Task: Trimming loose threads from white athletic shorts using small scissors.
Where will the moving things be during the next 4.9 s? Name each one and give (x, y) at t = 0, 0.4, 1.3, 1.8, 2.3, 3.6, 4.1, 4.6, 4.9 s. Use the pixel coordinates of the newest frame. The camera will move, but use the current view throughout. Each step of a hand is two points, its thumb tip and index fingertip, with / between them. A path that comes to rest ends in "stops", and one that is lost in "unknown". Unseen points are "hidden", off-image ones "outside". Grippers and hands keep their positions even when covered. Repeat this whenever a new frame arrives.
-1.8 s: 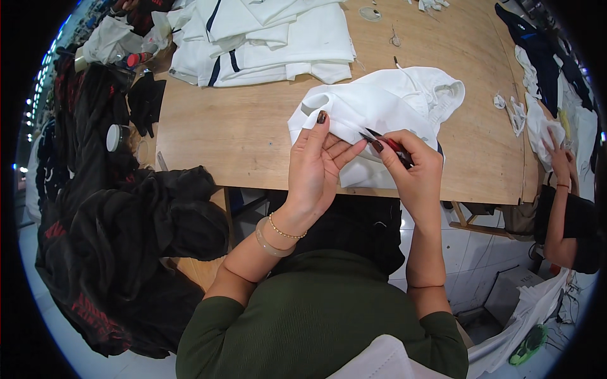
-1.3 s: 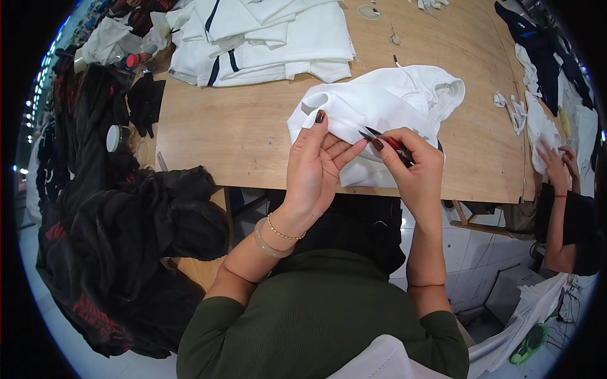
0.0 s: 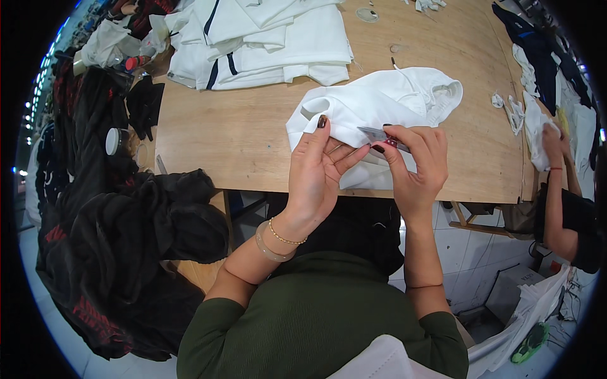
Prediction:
white athletic shorts with navy stripe: (375, 116) (374, 116) (375, 116) (376, 115) (380, 120) stops
red-handled thread snips: (386, 139) (388, 144) (392, 154) (385, 143) (411, 139) (427, 108) (422, 120) (404, 125) (399, 123)
left hand: (321, 120)/(341, 117) (319, 120)/(338, 115) (322, 122)/(341, 114) (325, 122)/(346, 115) (327, 125)/(318, 111) (329, 107)/(341, 96) (343, 110)/(362, 111) (340, 110)/(360, 109) (340, 112)/(360, 105)
right hand: (376, 144)/(390, 129) (379, 152)/(395, 133) (384, 157)/(395, 140) (376, 149)/(389, 132) (396, 137)/(396, 129) (401, 110)/(406, 93) (388, 113)/(386, 102) (396, 131)/(408, 118) (386, 129)/(401, 117)

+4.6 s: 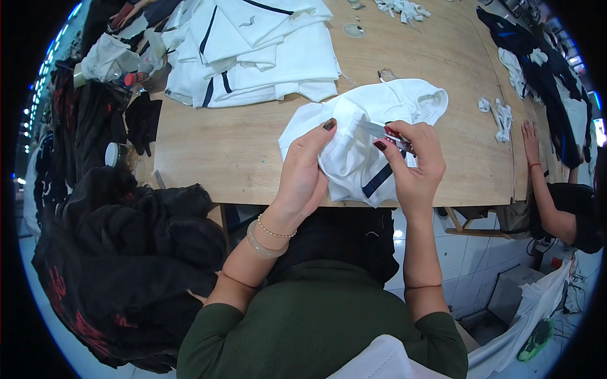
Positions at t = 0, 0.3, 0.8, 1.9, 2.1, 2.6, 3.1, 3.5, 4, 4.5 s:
white athletic shorts with navy stripe: (366, 135) (367, 136) (366, 135) (366, 136) (366, 136) (347, 140) (343, 146) (360, 130) (362, 68) (367, 107)
red-handled thread snips: (389, 135) (384, 134) (401, 120) (386, 130) (385, 130) (462, 139) (442, 171) (520, 164) (555, 91) (457, 169)
left hand: (328, 124)/(347, 123) (328, 127)/(347, 119) (334, 128)/(352, 124) (335, 129)/(356, 129) (336, 129)/(357, 129) (240, 112)/(245, 104) (275, 192)/(262, 178) (164, 149)/(160, 138) unknown
right hand: (381, 141)/(392, 128) (372, 141)/(386, 128) (381, 131)/(391, 117) (379, 142)/(392, 121) (378, 142)/(391, 123) (444, 134)/(443, 132) (422, 166)/(421, 166) (501, 153)/(505, 143) (552, 76)/(551, 75) (447, 167)/(442, 167)

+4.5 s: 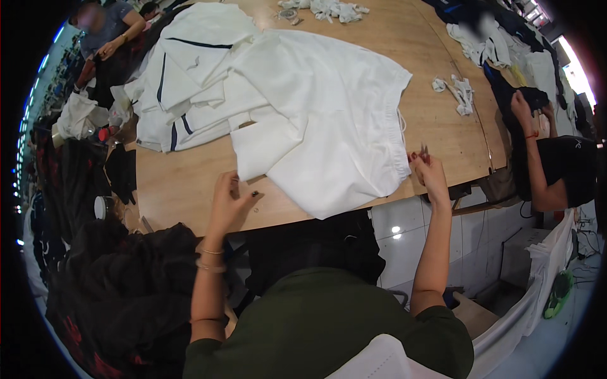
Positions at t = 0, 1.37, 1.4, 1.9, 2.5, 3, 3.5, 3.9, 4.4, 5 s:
white athletic shorts with navy stripe: (322, 118) (294, 144) (293, 144) (297, 142) (298, 151) (297, 153) (301, 150) (301, 152) stops
red-handled thread snips: (424, 156) (393, 123) (391, 119) (426, 114) (418, 120) (400, 127) (388, 133) (386, 131) (395, 187) (377, 189)
left hand: (247, 186)/(238, 171) (220, 190)/(219, 191) (226, 190)/(223, 188) (167, 175)/(165, 168) (190, 178)/(182, 169) (350, 172)/(353, 157) (360, 166)/(361, 159) (353, 166)/(355, 159) (354, 168)/(356, 159) (366, 181)/(365, 168)
right hand: (413, 157)/(408, 158) (385, 123)/(378, 127) (382, 119)/(376, 123) (407, 111)/(403, 110) (402, 118)/(399, 122) (384, 125)/(382, 128) (375, 128)/(375, 131) (373, 128)/(373, 130) (404, 170)/(386, 188) (386, 180)/(374, 205)

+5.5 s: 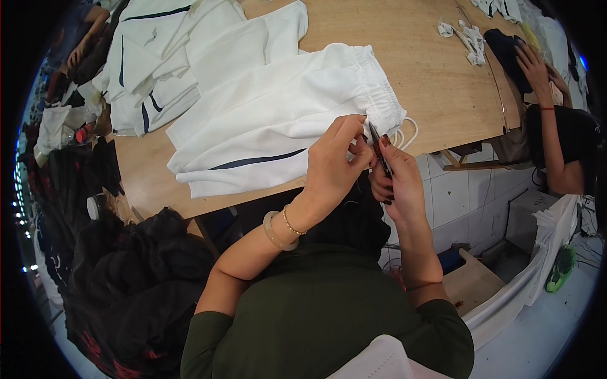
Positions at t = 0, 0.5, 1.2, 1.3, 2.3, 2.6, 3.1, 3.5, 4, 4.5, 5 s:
white athletic shorts with navy stripe: (283, 114) (275, 118) (275, 119) (276, 119) (275, 118) (274, 119) (264, 130) (240, 132) (259, 118) (291, 105) (292, 112)
red-handled thread snips: (379, 150) (356, 99) (361, 104) (352, 97) (322, 108) (320, 109) (389, 80) (391, 75) (305, 44) (431, 48) (410, 127)
left hand: (362, 144)/(359, 128) (347, 176)/(340, 173) (296, 110)/(299, 109) (296, 109)/(299, 110) (300, 107)/(303, 108) (295, 106)/(300, 108) (181, 172)/(180, 172) (167, 155)/(172, 152) (226, 115)/(226, 114) (207, 124)/(203, 114) (223, 139)/(230, 132)
right hand: (388, 138)/(376, 166) (371, 94)/(348, 105) (360, 98)/(349, 101) (349, 99)/(346, 97) (322, 114)/(330, 106) (322, 113)/(329, 106) (383, 76)/(376, 77) (369, 70)/(365, 75) (274, 57)/(278, 62) (402, 53)/(398, 43) (405, 134)/(394, 128)

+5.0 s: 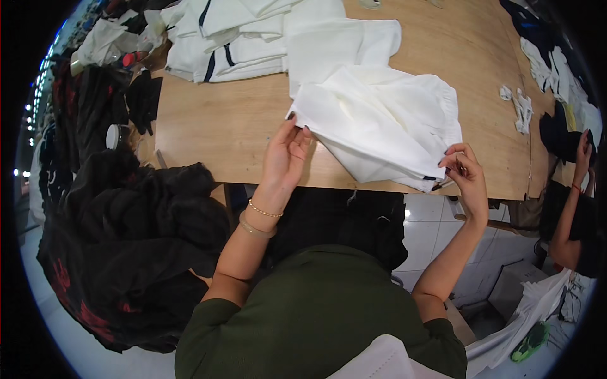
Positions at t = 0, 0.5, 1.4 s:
red-handled thread snips: (457, 168) (418, 134) (396, 140)
left hand: (290, 118)/(298, 114) (322, 123)/(336, 115) (346, 128)/(355, 122)
right hand: (450, 173)/(444, 165) (415, 138)/(418, 124) (386, 147)/(401, 133)

